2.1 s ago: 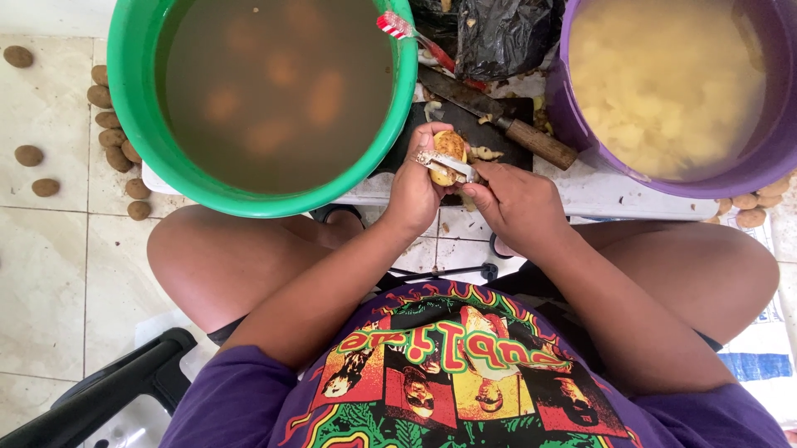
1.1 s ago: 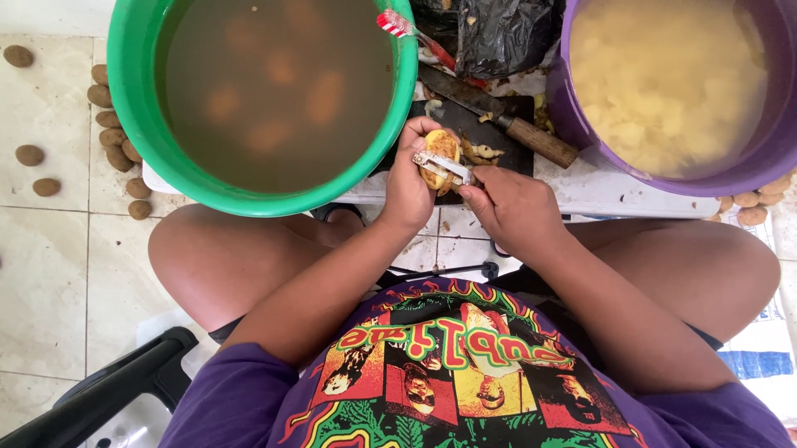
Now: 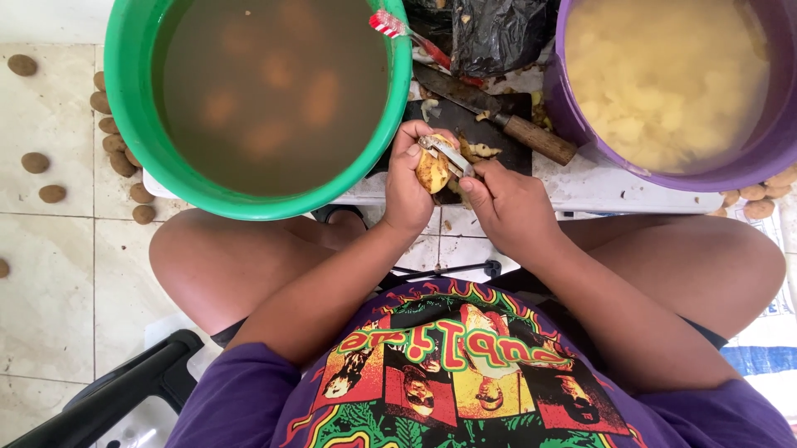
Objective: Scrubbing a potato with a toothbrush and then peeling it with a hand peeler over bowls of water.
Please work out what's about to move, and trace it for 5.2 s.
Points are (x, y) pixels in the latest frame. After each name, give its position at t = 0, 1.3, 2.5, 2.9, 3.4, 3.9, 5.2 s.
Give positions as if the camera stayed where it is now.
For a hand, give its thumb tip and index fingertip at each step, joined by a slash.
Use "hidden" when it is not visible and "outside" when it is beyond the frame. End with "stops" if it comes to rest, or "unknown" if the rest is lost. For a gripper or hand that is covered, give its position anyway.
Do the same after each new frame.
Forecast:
partly peeled potato: (435, 165) (438, 141) (429, 143) (431, 145) (432, 147) (440, 154) (435, 154)
metal peeler with orange handle: (457, 159) (469, 177) (458, 169) (456, 171) (456, 164) (460, 157) (460, 158)
left hand: (416, 147)/(429, 133) (414, 126)/(429, 106) (396, 123)/(426, 112) (400, 127)/(427, 115) (408, 127)/(427, 114) (420, 135)/(433, 123) (413, 130)/(427, 128)
right hand: (464, 177)/(473, 180) (437, 218)/(456, 195) (464, 185)/(471, 175) (460, 187)/(469, 176) (456, 181)/(469, 175) (461, 176)/(476, 171) (462, 179)/(475, 174)

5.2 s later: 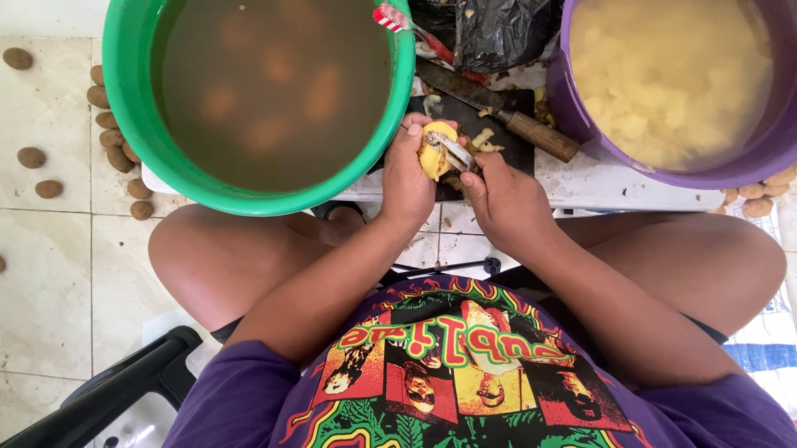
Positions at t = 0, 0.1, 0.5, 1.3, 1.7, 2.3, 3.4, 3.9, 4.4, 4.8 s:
metal peeler with orange handle: (462, 154) (460, 152) (491, 116) (500, 124) (463, 163) (465, 159) (500, 123) (471, 163) (467, 166) (473, 155)
left hand: (415, 126)/(429, 124) (416, 122)/(428, 120) (423, 128)/(435, 123) (429, 133)/(433, 114) (411, 122)/(431, 111) (410, 122)/(428, 115) (425, 139)/(435, 128) (426, 129)/(440, 126) (421, 128)/(440, 129) (418, 125)/(438, 128)
right hand: (465, 175)/(477, 170) (465, 172)/(475, 167) (498, 135)/(498, 136) (492, 145)/(506, 143) (464, 175)/(477, 172) (466, 174)/(480, 174) (507, 138)/(506, 151) (470, 171)/(482, 174) (465, 179)/(483, 176) (473, 169)/(486, 166)

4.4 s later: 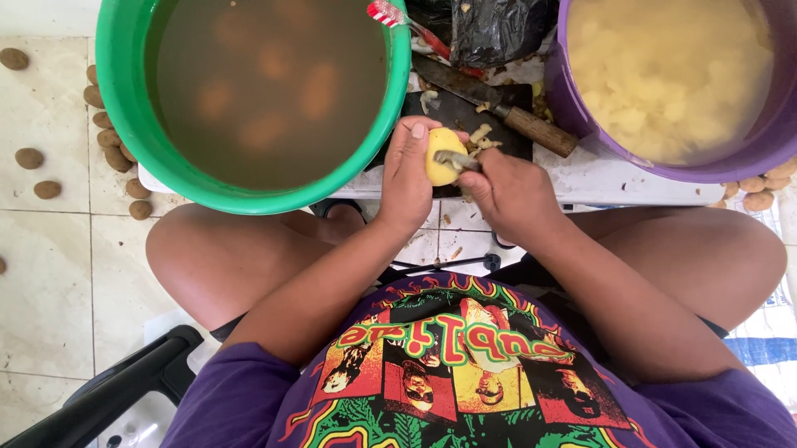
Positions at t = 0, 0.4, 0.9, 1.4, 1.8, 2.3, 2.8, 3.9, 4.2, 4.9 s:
partly peeled potato: (445, 156) (442, 154) (441, 157) (441, 157) (447, 156) (440, 159) (446, 165) (437, 149) (430, 150) (428, 142)
metal peeler with orange handle: (466, 163) (472, 153) (499, 123) (504, 131) (467, 157) (479, 138) (487, 152) (506, 140) (502, 141) (457, 163)
left hand: (418, 126)/(437, 127) (415, 123)/(435, 126) (413, 126)/(433, 128) (415, 132)/(436, 127) (423, 137)/(439, 129) (414, 140)/(426, 141) (421, 146)/(431, 145) (430, 131)/(439, 114) (416, 126)/(443, 124) (405, 111)/(440, 129)
right hand: (464, 176)/(482, 173) (472, 166)/(484, 163) (504, 134)/(510, 141) (480, 145)/(515, 161) (464, 168)/(478, 166) (481, 154)/(487, 167) (480, 156)/(505, 177) (485, 151)/(493, 141) (483, 157)/(500, 136) (472, 179)/(482, 162)

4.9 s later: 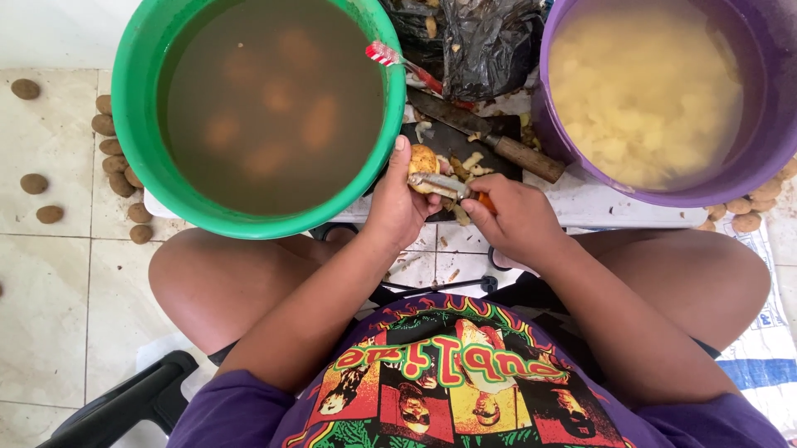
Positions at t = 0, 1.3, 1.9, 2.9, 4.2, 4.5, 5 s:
partly peeled potato: (423, 169) (429, 175) (432, 176) (444, 189) (433, 182) stops
left hand: (402, 140)/(435, 157) (404, 145)/(429, 151) (409, 150)/(433, 153) (422, 160)/(441, 158) (406, 156)/(433, 154) (399, 154)/(428, 149) (418, 165)/(436, 152)
right hand: (466, 203)/(476, 187) (463, 205)/(476, 190) (455, 207)/(468, 194) (463, 202)/(473, 191) (448, 205)/(461, 192) (452, 205)/(466, 193) (459, 198)/(469, 192)

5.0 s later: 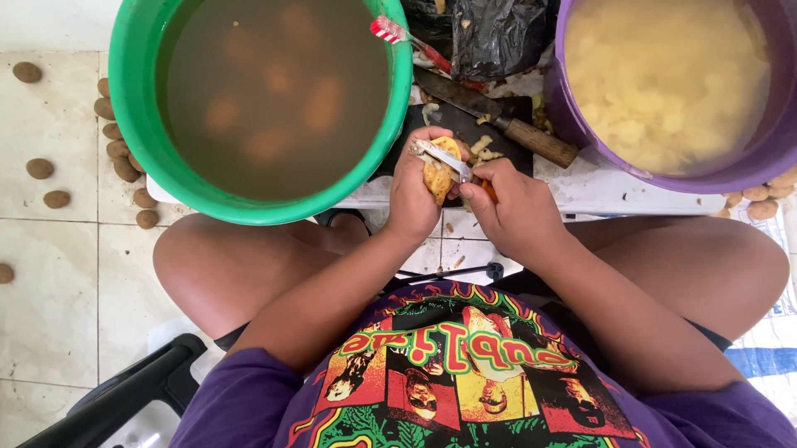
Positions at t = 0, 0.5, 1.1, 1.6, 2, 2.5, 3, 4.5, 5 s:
partly peeled potato: (441, 169) (447, 170) (438, 162) (444, 168) (442, 150) stops
metal peeler with orange handle: (455, 163) (456, 155) (449, 160) (469, 133) (493, 116) (489, 123) (489, 122) (461, 174) (460, 174)
left hand: (424, 149)/(444, 135) (424, 148)/(450, 136) (397, 137)/(442, 130) (409, 142)/(451, 142) (463, 159)/(437, 121) (432, 137)/(446, 119) (458, 151)/(439, 122) (410, 130)/(435, 119) (413, 132)/(438, 124)
right hand: (467, 184)/(477, 177) (468, 178)/(480, 172) (462, 185)/(476, 176) (482, 159)/(497, 154) (505, 140)/(515, 136) (502, 146)/(508, 141) (504, 145)/(509, 141) (468, 185)/(481, 170) (467, 186)/(478, 170)

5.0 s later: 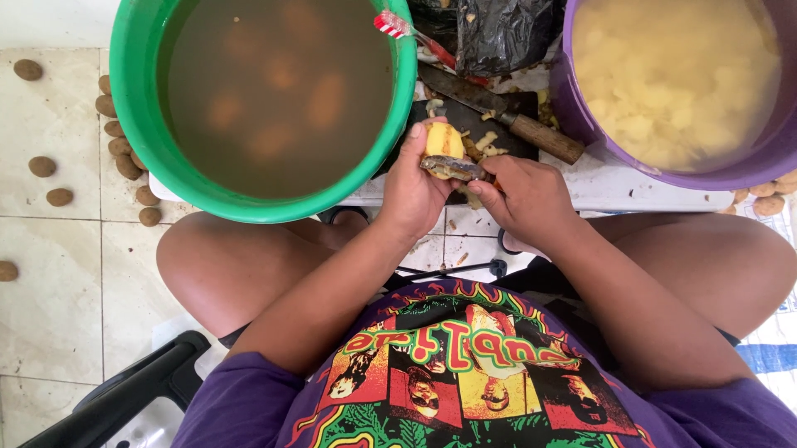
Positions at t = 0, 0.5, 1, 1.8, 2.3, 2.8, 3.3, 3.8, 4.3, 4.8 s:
partly peeled potato: (443, 147) (440, 147) (440, 148) (440, 148) (449, 158) (445, 154) (447, 156) (442, 160) (455, 173) (448, 168)
metal peeler with orange handle: (464, 171) (464, 167) (465, 163) (458, 162) (452, 153) (456, 154) (456, 158) (498, 117) stops
left hand: (417, 129)/(443, 120) (414, 129)/(439, 118) (417, 132)/(436, 113) (419, 140)/(438, 114) (431, 156)/(450, 122) (424, 147)/(444, 117) (424, 152)/(449, 119) (419, 157)/(438, 126) (445, 174)/(473, 134) (439, 161)/(464, 132)
right hand: (472, 183)/(483, 167) (473, 184)/(484, 169) (470, 180)/(484, 168) (470, 183)/(475, 161) (471, 180)/(469, 158) (473, 181)/(470, 157) (472, 184)/(472, 164) (514, 147)/(514, 125) (509, 145)/(516, 118) (510, 143)/(515, 119)

